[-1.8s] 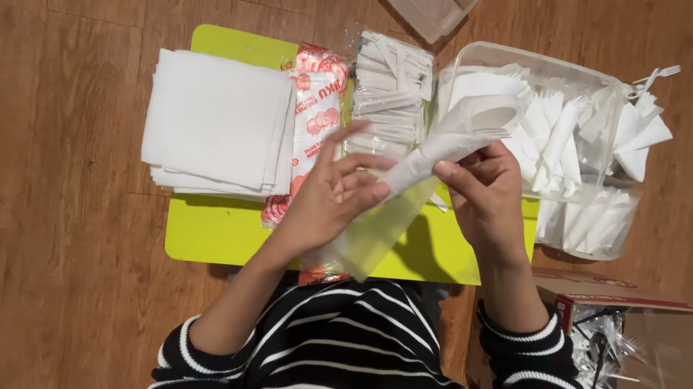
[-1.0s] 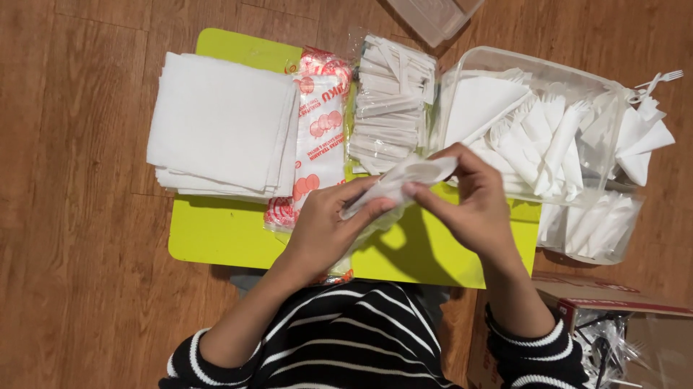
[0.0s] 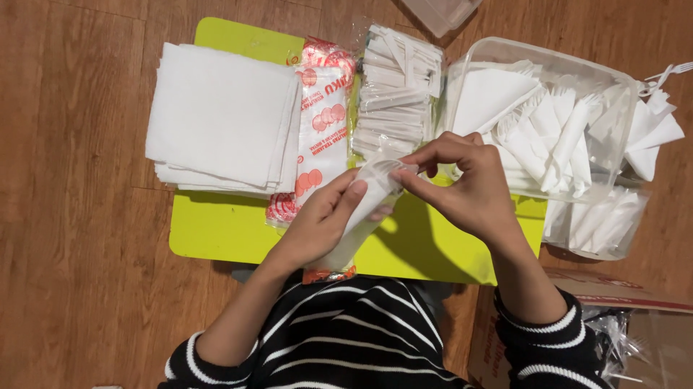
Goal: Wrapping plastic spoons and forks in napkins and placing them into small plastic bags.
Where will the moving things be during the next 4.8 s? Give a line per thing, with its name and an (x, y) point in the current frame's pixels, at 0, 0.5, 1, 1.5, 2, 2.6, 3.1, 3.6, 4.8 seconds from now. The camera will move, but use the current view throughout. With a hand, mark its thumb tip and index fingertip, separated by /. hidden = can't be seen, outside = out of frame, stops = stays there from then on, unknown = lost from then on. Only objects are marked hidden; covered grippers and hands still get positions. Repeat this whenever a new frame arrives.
napkin-wrapped spoon and fork: (363, 200) (358, 199) (340, 198) (333, 196) (349, 202) (361, 205) (364, 208) (363, 199) (375, 188)
small clear plastic bag: (352, 219) (351, 215) (340, 208) (338, 205) (349, 213) (359, 214) (364, 214) (362, 207) (380, 192)
paper-wrapped toothpick: hidden hidden (392, 185) (385, 180) (449, 166) (431, 188) (417, 204) hidden hidden
left hand: (360, 182)/(385, 169) (352, 178)/(379, 164) (349, 194)/(354, 160) (345, 190)/(344, 159) (362, 202)/(364, 167) (370, 219)/(371, 179) (374, 222)/(382, 181) (380, 206)/(387, 168) (396, 208)/(399, 157)
right hand: (401, 174)/(403, 162) (405, 185)/(410, 129) (429, 165)/(434, 154) (389, 185)/(394, 187) (467, 182)/(457, 174) (476, 172)/(460, 163) (454, 180)/(434, 172) (413, 197)/(417, 179) (426, 193)/(420, 177)

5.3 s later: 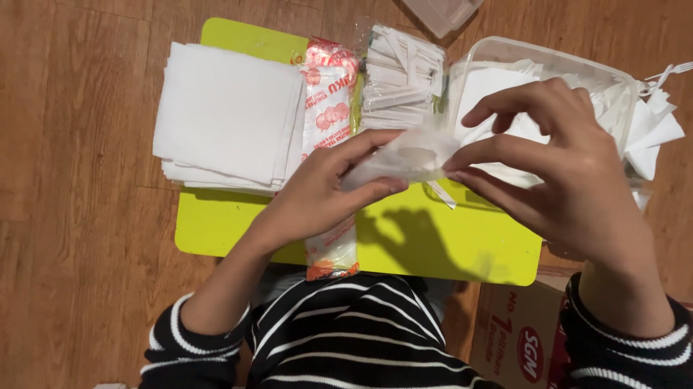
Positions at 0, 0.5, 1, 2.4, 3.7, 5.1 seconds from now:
napkin-wrapped spoon and fork: (390, 164) (404, 155) (436, 188) (553, 195) hidden hidden
small clear plastic bag: (395, 164) (408, 155) (445, 191) (553, 195) hidden hidden
left hand: (401, 187)/(409, 141) (412, 173)/(423, 151) (440, 206)/(444, 188) (543, 240)/(534, 211) (494, 225)/(474, 233) (347, 261)/(340, 246)
right hand: (449, 170)/(456, 162) (460, 181)/(501, 137) (524, 190)/(518, 190) (568, 179)/(565, 175) outside/(678, 182) (337, 253)/(341, 246)

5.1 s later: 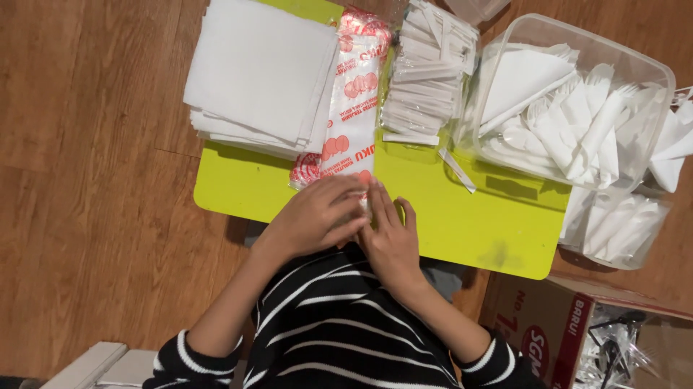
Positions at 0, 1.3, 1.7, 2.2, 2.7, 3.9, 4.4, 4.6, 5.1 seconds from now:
small clear plastic bag: hidden (442, 191) (472, 193) (484, 189) (516, 230) (541, 197) (509, 162) (510, 146) (518, 183)
left hand: (367, 224)/(360, 209) (431, 207)/(436, 159) (413, 194)/(420, 190) (429, 161)/(426, 163) (518, 222)/(525, 206) (548, 178)/(535, 177) (540, 105)/(515, 114) (505, 84)/(495, 98) (498, 157)/(500, 99)
right hand: (356, 218)/(360, 211) (494, 158)/(493, 159) (557, 180)/(552, 181) (557, 196)/(551, 197) (500, 219)/(503, 218) (520, 196)/(519, 196) (509, 196)/(505, 139) (524, 173)/(539, 127) (531, 165)/(547, 143)

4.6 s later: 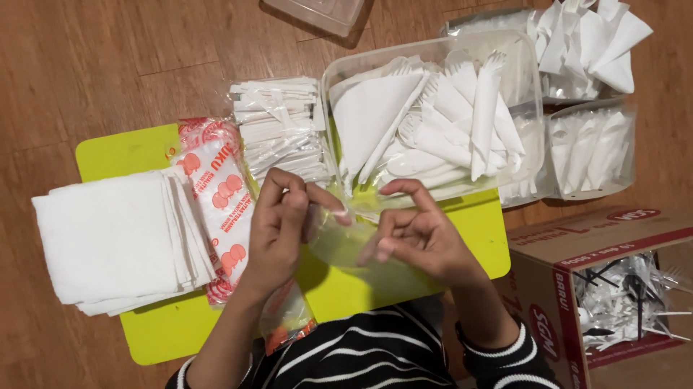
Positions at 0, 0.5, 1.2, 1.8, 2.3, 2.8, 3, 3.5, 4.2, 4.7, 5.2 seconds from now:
small clear plastic bag: (344, 238) (383, 256) (384, 250) (381, 254) (339, 272) (326, 287) (300, 305) (272, 342) (286, 362) (265, 319) (241, 335)
napkin-wrapped spoon and fork: (485, 116) (485, 116) (485, 116) (485, 116) (483, 115) (486, 114) (422, 179) (365, 228) (361, 256) (431, 200) (410, 203)
left hand: (300, 192)/(302, 204) (346, 245)/(322, 186) (337, 238)/(317, 189) (329, 220)/(318, 176) (333, 242)/(336, 221) (331, 242)/(332, 222) (341, 243)/(343, 217) (324, 269)/(302, 270) (331, 274)/(344, 285) (271, 237)/(284, 233) (264, 266)/(232, 227)
right hand: (377, 251)/(378, 189) (396, 221)/(406, 188) (392, 227)/(398, 196) (412, 229)/(413, 192) (485, 127)/(508, 99) (481, 136)/(488, 109) (408, 216)/(412, 177) (368, 239)/(363, 208) (360, 268)/(359, 234) (427, 225)/(446, 184) (392, 234)/(409, 191)

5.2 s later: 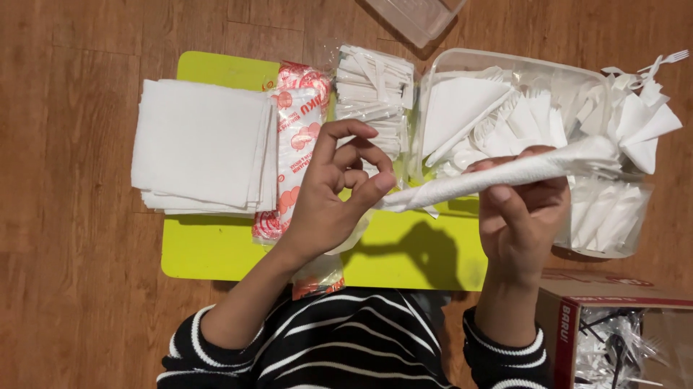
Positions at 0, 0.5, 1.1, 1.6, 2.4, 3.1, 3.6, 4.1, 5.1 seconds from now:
small clear plastic bag: (346, 236) (348, 232) (345, 233) (349, 218) (346, 228) (345, 230) (356, 215) (375, 208) (348, 213)
napkin-wrapped spoon and fork: (504, 176) (448, 162) (390, 184) (396, 175) (364, 200) (355, 211) (354, 202) (369, 196) (335, 200)
left hand: (391, 179)/(369, 139) (395, 196)/(370, 140) (389, 171)/(364, 140) (365, 208)/(373, 184) (362, 206)/(378, 191) (373, 204)/(395, 172) (359, 232)/(367, 189) (379, 215)/(390, 183) (339, 223)/(353, 194)
right hand: (494, 190)/(521, 157) (451, 170)/(472, 139) (376, 207)/(382, 200) (390, 187)/(397, 161) (404, 173)/(414, 160) (392, 178)/(397, 170) (403, 161)/(410, 154) (450, 156)/(457, 116) (397, 184)/(396, 182)

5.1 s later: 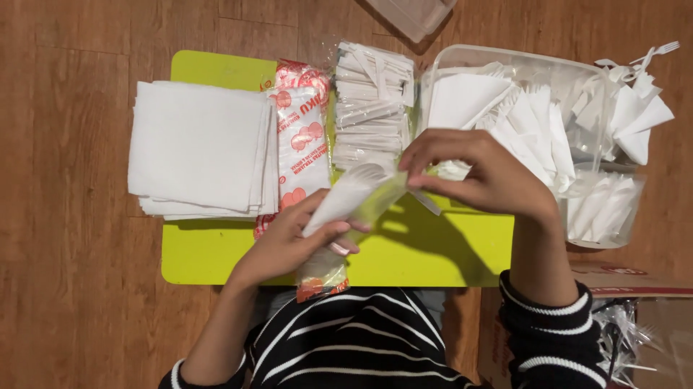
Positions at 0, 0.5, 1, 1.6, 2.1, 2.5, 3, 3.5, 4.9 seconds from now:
small clear plastic bag: (355, 216) (292, 190) (312, 195) (338, 222) (338, 217) (344, 196) (353, 174) (355, 166) (357, 173)
napkin-wrapped spoon and fork: (341, 203) (282, 185) (301, 188) (330, 213) (331, 209) (337, 198) (351, 175) (353, 166) (357, 168)
paper-wrapped toothpick: hidden (364, 176) (364, 195) (428, 125) (376, 187) hidden hidden hidden hidden
left hand: (346, 227)/(358, 196) (298, 209)/(297, 169) (312, 217)/(315, 178) (341, 236)/(352, 208) (342, 231)/(355, 196) (340, 220)/(351, 197) (342, 201)/(359, 174) (342, 193)/(361, 163) (340, 193)/(361, 160)
right hand: (405, 187)/(404, 185) (365, 185)/(363, 178) (368, 198)/(368, 198) (431, 121)/(466, 97) (407, 152)/(402, 157) (401, 188)/(395, 181) (398, 188)/(409, 161) (390, 185)/(404, 143) (389, 174)/(389, 166)

